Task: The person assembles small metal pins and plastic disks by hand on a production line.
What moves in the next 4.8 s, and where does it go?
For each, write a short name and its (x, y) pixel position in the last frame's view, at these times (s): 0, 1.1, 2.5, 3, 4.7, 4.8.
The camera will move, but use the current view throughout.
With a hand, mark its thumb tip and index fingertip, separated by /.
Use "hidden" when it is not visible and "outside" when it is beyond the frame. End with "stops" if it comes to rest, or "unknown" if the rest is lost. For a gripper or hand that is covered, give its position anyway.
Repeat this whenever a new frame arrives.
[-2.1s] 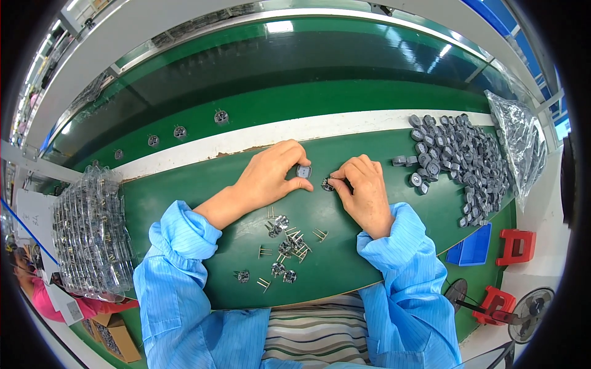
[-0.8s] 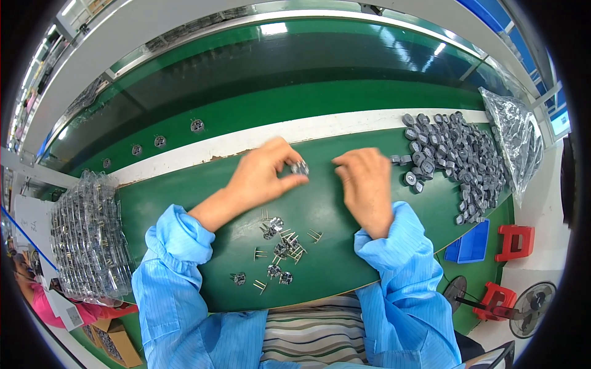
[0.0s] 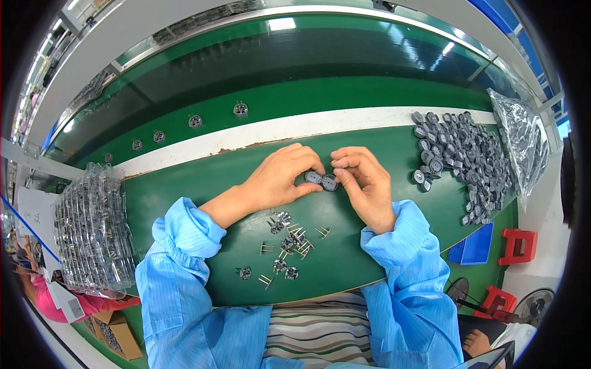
gray plastic disk: (329, 184) (318, 163) (322, 184) (322, 185) (194, 125) (194, 125)
metal pin insert: hidden (336, 174) (324, 182) (324, 185) (194, 124) (194, 124)
gray plastic disk: (313, 177) (301, 162) hidden hidden (314, 183) (313, 183)
metal pin insert: (284, 218) (284, 218) (284, 218) (284, 218) (317, 183) (316, 183)
left hand: (318, 195)/(322, 166) (311, 175)/(314, 154) (321, 197)/(320, 180) (322, 196)/(320, 181) (317, 194)/(314, 173) (318, 195)/(314, 174)
right hand: (336, 171)/(337, 162) (341, 185)/(341, 177) (328, 185)/(335, 181) (329, 182)/(333, 177) (322, 178)/(327, 174) (322, 178)/(326, 174)

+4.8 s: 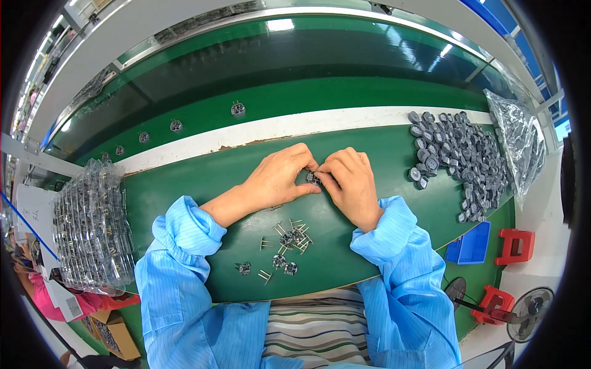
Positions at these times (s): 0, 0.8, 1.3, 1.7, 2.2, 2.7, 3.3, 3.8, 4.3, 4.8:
gray plastic disk: (312, 178) (262, 108) (215, 115) (172, 125) stops
metal pin insert: (315, 179) (265, 106) (221, 113) (172, 125) stops
gray plastic disk: hidden hidden hidden hidden hidden (332, 160) (329, 173) (323, 170) (321, 169) (276, 112)
metal pin insert: hidden hidden hidden hidden hidden (357, 149) (347, 163) (332, 171) (325, 169) (278, 111)
gray plastic disk: hidden hidden hidden hidden hidden (319, 152) (316, 173) (310, 165) (306, 169) (283, 172)
gray plastic disk: hidden hidden hidden hidden hidden (323, 170) (319, 191) stops
gray plastic disk: hidden hidden hidden hidden hidden (309, 162) (303, 191) stops
left hand: (316, 192)/(312, 171) (272, 115)/(269, 102) (288, 123)/(281, 93) (316, 176)/(322, 121) (318, 171)/(324, 146) (321, 166)/(323, 146) (323, 170)/(320, 160) (319, 180)/(322, 160) (319, 184)/(321, 165) (277, 121)/(274, 108)
right hand: (320, 175)/(324, 170) (395, 122)/(408, 103) (406, 128)/(415, 113) (327, 179)/(321, 157) (293, 211)/(293, 201) (353, 155)/(359, 151) (346, 157)/(351, 156) (330, 165)/(334, 163) (327, 167)/(332, 165) (317, 195)/(321, 187)

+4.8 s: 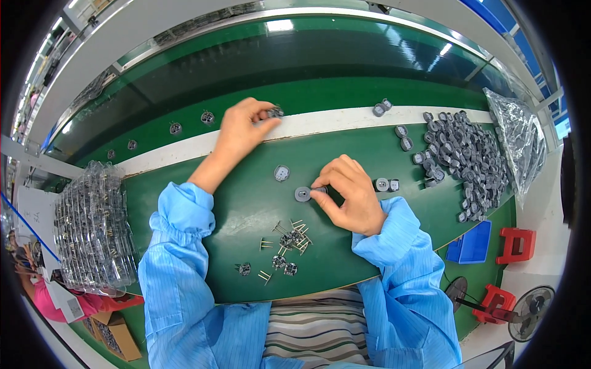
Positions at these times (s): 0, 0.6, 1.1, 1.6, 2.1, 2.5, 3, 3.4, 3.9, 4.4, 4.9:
gray plastic disk: (274, 113) (227, 111) stops
metal pin insert: (275, 113) (227, 110) stops
gray plastic disk: (282, 173) (290, 171) (305, 161) (307, 163) (317, 170) (313, 171) (251, 107) (225, 111) stops
metal pin insert: hidden hidden hidden (316, 177) (326, 170) (315, 171) (252, 106) (225, 110) stops
gray plastic disk: (319, 192) (370, 141) (370, 141) (370, 141) (370, 141) (370, 141) (370, 141) (370, 141) (321, 156) (315, 161) (319, 175)
metal pin insert: hidden hidden hidden hidden hidden hidden hidden hidden hidden (333, 173) (322, 178)
gray plastic disk: (302, 194) (358, 132) (358, 132) (358, 132) (358, 132) (358, 132) (344, 135) (313, 155) (306, 156) (300, 160) (306, 173)
left hand: (276, 122)/(273, 109) (295, 184)/(297, 165) (311, 173)/(306, 152) (317, 174)/(312, 158) (318, 184)/(312, 165) (318, 185)/(312, 165) (259, 114)/(251, 105) (311, 185)/(323, 147) (318, 169)/(315, 150) (314, 174)/(312, 154) (321, 189)/(318, 170)
right hand: (316, 195)/(320, 187) (304, 232)/(300, 221) (298, 237)/(295, 230) (338, 176)/(338, 171) (325, 168)/(333, 164) (321, 169)/(327, 166) (349, 150)/(348, 131) (300, 227)/(296, 211) (301, 259)/(294, 247) (334, 169)/(335, 164) (322, 172)/(327, 167)

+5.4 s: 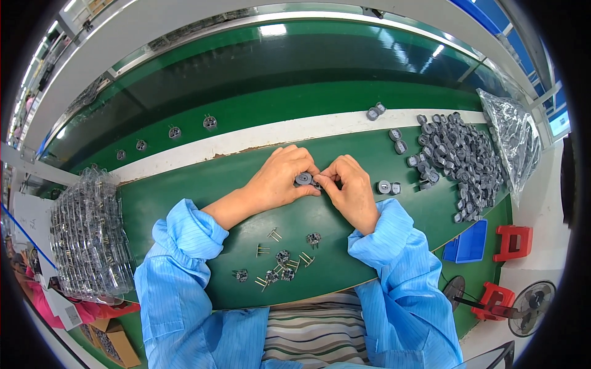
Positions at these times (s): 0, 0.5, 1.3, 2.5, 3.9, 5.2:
gray plastic disk: (315, 182) (314, 183) (312, 183) (183, 132) stops
metal pin insert: (317, 184) (313, 184) (312, 183) (183, 131) stops
metal pin insert: (313, 239) (313, 239) (313, 239) (310, 211) (333, 175) (309, 173)
left hand: (318, 194)/(314, 179) (315, 196)/(314, 177) (316, 194)/(315, 177) (305, 188)/(312, 172) (308, 213)/(316, 182) (307, 189)/(301, 173)
right hand: (318, 177)/(328, 177) (319, 178)/(329, 178) (320, 180)/(328, 176) (315, 220)/(316, 212) (339, 166)/(342, 163) (332, 185)/(335, 168)

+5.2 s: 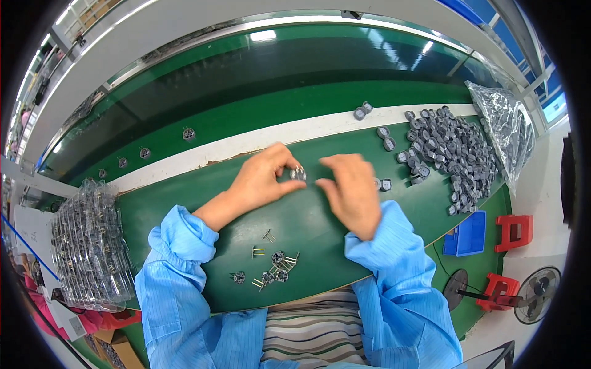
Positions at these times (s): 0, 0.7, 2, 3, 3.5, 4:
gray plastic disk: (296, 173) (179, 140) stops
metal pin insert: (299, 173) (179, 139) stops
gray plastic disk: (386, 184) (386, 184) (296, 168) (301, 177) (301, 177) (284, 144)
metal pin insert: hidden hidden (310, 179) (302, 177) (303, 176) (286, 143)
gray plastic disk: (378, 184) (378, 184) (282, 169) (290, 177) (289, 178) (288, 168)
left hand: (301, 190)/(294, 174) (286, 173)/(296, 153) (296, 181)/(295, 162) (304, 192)/(300, 173) (306, 193)/(303, 174) (287, 155)/(284, 140)
right hand: (325, 185)/(326, 168) (280, 295)/(249, 260) (314, 196)/(316, 190) (310, 175)/(316, 170) (310, 176)/(317, 174) (317, 200)/(313, 187)

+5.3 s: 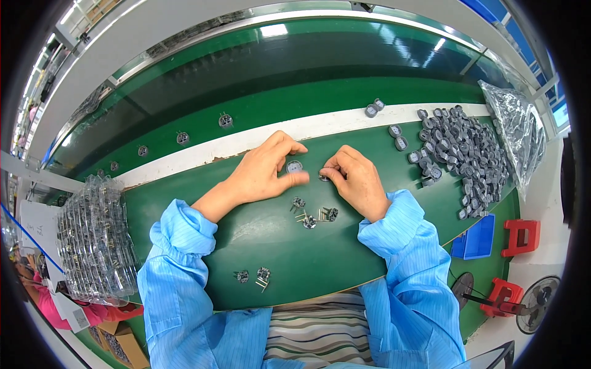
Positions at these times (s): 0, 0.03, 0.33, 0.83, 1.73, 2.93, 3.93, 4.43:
gray plastic disk: (294, 167) (294, 167) (305, 177) (309, 180) (300, 164) (223, 121) stops
metal pin insert: (324, 176) (324, 176) (310, 180) (313, 172) (303, 165) (223, 119) stops
gray plastic disk: (370, 111) (370, 111) (370, 111) (370, 111) (370, 111) (316, 149) (300, 175) (299, 177)
gray plastic disk: (378, 104) (378, 104) (378, 104) (378, 104) (378, 104) hidden (312, 178) (310, 178)
metal pin insert: (298, 204) (298, 204) (298, 204) (298, 204) (298, 204) (298, 204) (315, 178) (312, 180)
left hand: (300, 168)/(302, 153) (300, 169)/(302, 154) (308, 191)/(310, 168) (307, 190)/(309, 167) (301, 175)/(303, 159) (303, 172)/(301, 141) (311, 188)/(313, 172) (312, 192)/(313, 174)
right hand: (326, 172)/(330, 169) (326, 171)/(331, 168) (314, 175)/(318, 173) (320, 167)/(325, 167) (311, 178)/(320, 170) (331, 151)/(325, 137) (320, 173)/(326, 168) (318, 177)/(326, 172)

